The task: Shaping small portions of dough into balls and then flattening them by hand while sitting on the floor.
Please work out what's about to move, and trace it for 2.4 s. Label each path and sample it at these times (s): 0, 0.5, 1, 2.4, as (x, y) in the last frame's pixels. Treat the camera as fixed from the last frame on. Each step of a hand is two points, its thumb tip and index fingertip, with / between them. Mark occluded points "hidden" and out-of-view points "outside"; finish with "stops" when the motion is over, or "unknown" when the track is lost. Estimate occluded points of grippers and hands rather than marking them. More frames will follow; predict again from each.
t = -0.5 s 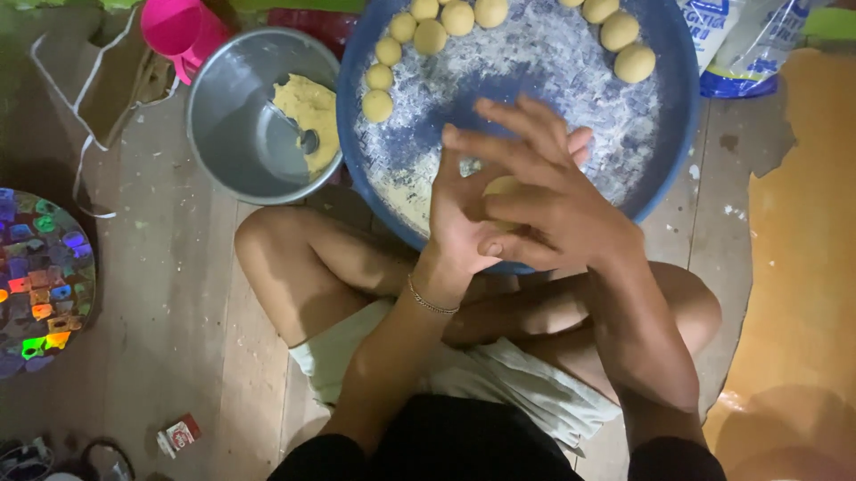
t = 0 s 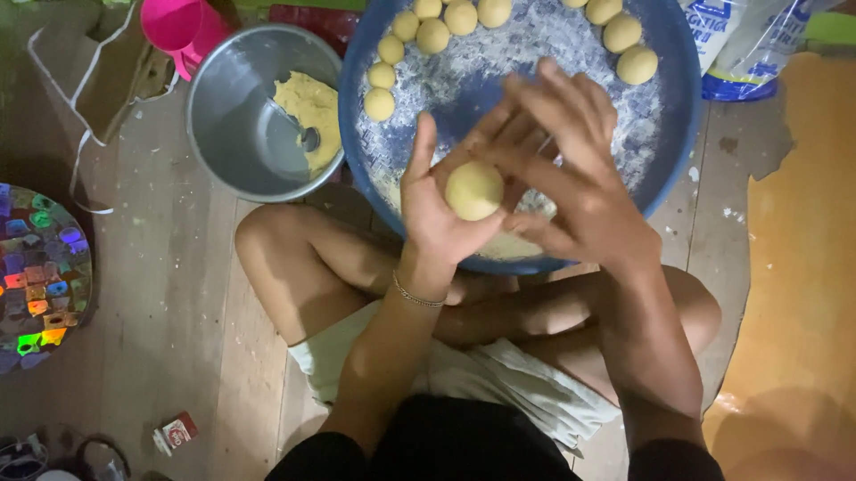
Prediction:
yellow dough ball: (473, 190) (443, 176) (473, 190) (434, 170)
left hand: (424, 114)/(516, 98) (381, 99)/(477, 59) (406, 106)/(521, 86) (369, 104)/(453, 52)
right hand: (495, 225)/(476, 155) (477, 226)/(456, 144) (460, 230)/(476, 150) (487, 208)/(463, 133)

